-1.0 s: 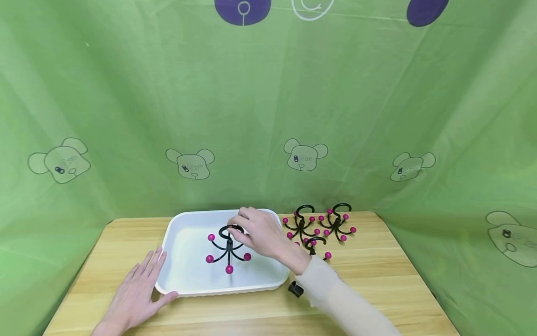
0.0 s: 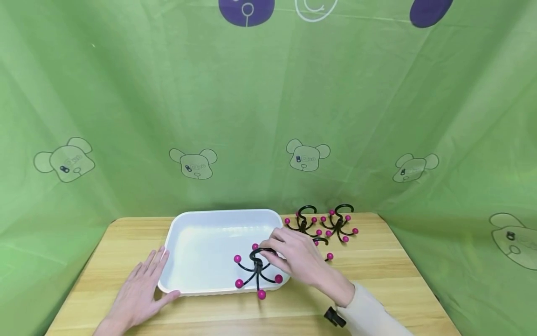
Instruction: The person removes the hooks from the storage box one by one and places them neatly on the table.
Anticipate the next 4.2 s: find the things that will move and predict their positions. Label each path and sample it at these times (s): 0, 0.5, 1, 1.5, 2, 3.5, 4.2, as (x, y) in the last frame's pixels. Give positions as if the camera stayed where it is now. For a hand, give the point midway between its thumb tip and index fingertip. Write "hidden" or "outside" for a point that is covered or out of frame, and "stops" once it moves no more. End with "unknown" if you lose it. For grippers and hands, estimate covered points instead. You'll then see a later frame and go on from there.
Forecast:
black multi-prong hook with pink ball tips: (258, 268) (277, 279) (299, 283) (326, 284) (348, 275) (356, 258) (352, 258)
right hand: (273, 249) (296, 260) (321, 266) (351, 268) (373, 259) (378, 239) (376, 240)

